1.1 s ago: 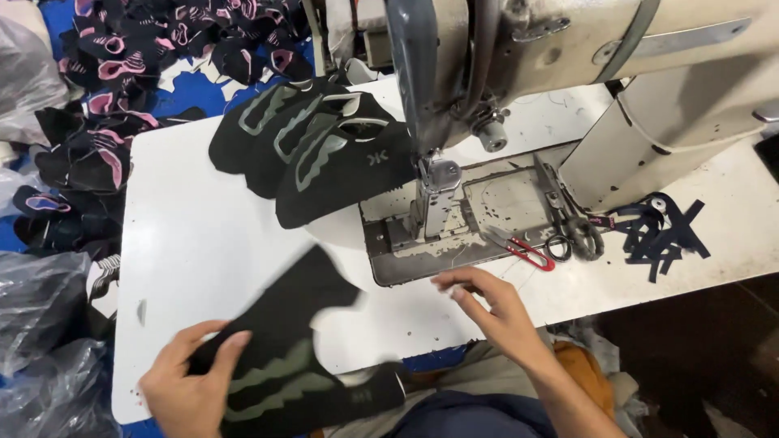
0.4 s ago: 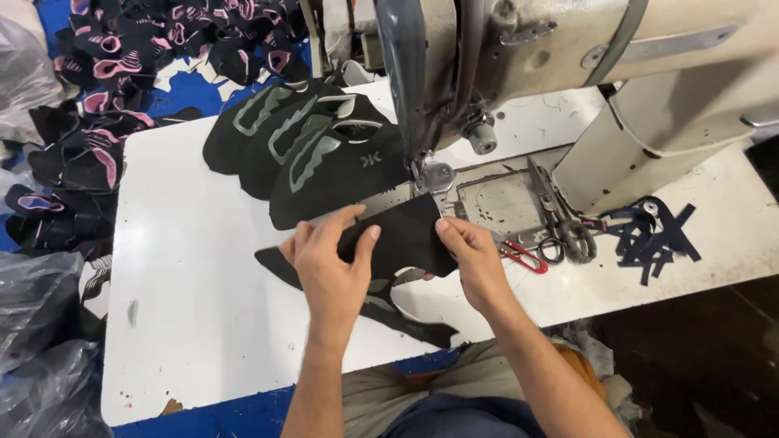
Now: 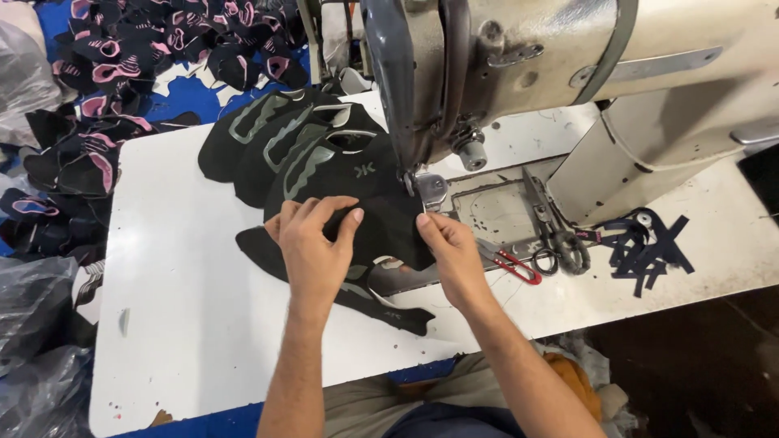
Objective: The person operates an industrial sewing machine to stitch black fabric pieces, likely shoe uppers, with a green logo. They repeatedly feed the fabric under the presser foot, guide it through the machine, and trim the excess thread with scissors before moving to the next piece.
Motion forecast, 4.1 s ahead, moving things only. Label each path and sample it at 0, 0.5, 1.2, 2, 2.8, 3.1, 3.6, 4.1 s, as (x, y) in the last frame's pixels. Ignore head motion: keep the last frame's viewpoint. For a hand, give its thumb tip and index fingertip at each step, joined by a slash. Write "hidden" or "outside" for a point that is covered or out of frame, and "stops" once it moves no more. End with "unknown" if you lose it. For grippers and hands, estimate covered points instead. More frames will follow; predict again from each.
black shoe upper with green logo: (359, 253) (359, 250) (337, 223) (339, 226) (349, 223) (353, 218) (353, 221) (337, 199)
left hand: (360, 213)/(354, 204) (359, 203)/(350, 197) (357, 161)/(351, 157) (363, 179)/(347, 155) (401, 213)/(394, 204) (402, 206)/(395, 198) (397, 185)/(397, 179) (390, 160)/(390, 162)
right hand: (423, 217)/(408, 236) (431, 237)/(429, 225) (430, 213)/(429, 202) (680, 176)/(738, 135) (431, 242)/(420, 253) (432, 233)/(421, 245) (436, 232)/(434, 212) (422, 239)/(424, 200)

